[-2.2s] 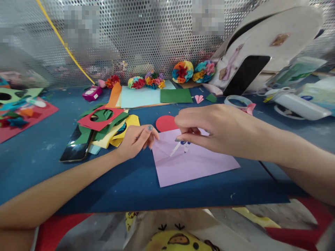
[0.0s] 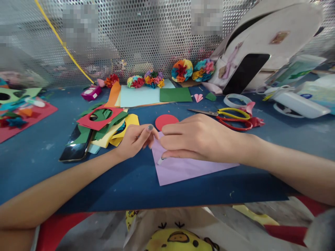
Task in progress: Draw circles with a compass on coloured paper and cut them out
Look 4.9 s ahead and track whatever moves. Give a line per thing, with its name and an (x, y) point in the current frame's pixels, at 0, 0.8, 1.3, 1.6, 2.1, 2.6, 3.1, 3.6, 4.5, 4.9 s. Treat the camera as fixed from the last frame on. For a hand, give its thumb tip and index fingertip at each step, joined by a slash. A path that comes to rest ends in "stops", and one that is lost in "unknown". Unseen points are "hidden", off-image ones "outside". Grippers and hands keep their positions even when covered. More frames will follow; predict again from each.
white and blue drawing compass: (161, 160) (172, 161) (163, 155) (160, 149) (161, 142) (166, 150) (172, 158) (170, 157) (182, 156) (188, 151)
right hand: (161, 157)/(169, 149) (169, 155)/(177, 148) (157, 143)/(166, 145) (156, 135)/(164, 141) (157, 130)/(167, 135) (161, 135)/(173, 140) (168, 150)/(179, 145) (163, 151)/(176, 148) (180, 155)/(187, 150) (185, 146)/(187, 145)

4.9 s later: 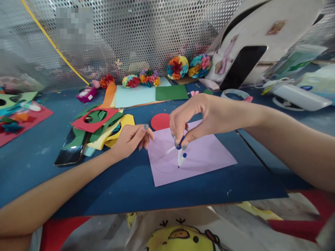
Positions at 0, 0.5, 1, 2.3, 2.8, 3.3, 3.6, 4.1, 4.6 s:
white and blue drawing compass: (179, 151) (179, 146) (173, 141) (164, 142) (162, 144) (163, 160) (172, 162) (159, 156) (159, 143)
left hand: (149, 125)/(153, 141) (150, 124)/(154, 141) (150, 125)/(153, 140) (150, 122)/(153, 141) (151, 122)/(148, 142) (151, 122)/(144, 141) (151, 122)/(151, 140) (150, 122)/(150, 140) (150, 121)/(147, 142)
right hand: (175, 147)/(179, 146) (174, 140)/(175, 142) (173, 134)/(168, 139) (163, 134)/(163, 145) (161, 135)/(163, 146) (162, 147)/(171, 159) (169, 154)/(177, 164) (159, 149)/(155, 157) (161, 133)/(154, 143)

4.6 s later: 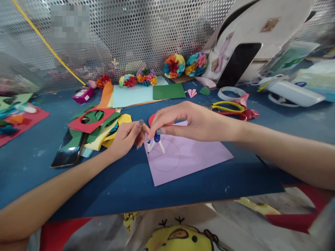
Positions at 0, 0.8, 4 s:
white and blue drawing compass: (156, 142) (172, 148) (196, 101)
lilac paper sheet: (185, 149) (185, 149) (132, 93)
scissors with red and yellow handles: (221, 107) (221, 107) (209, 102)
left hand: (147, 120)/(145, 141) (145, 120)/(151, 134) (141, 119)/(144, 114)
right hand: (158, 132)/(150, 142) (166, 134)/(175, 137) (196, 114)/(198, 111)

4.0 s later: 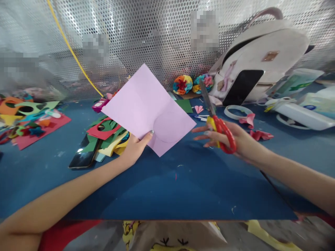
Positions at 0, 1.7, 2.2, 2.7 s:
lilac paper sheet: (149, 110) (134, 108) (135, 119) (135, 135)
scissors with red and yellow handles: (215, 121) (205, 140) stops
left hand: (153, 131)/(155, 126) (156, 134)/(154, 143) (157, 141)/(155, 150) (158, 151)/(157, 160)
right hand: (203, 131)/(205, 128) (215, 136)/(190, 150) unknown

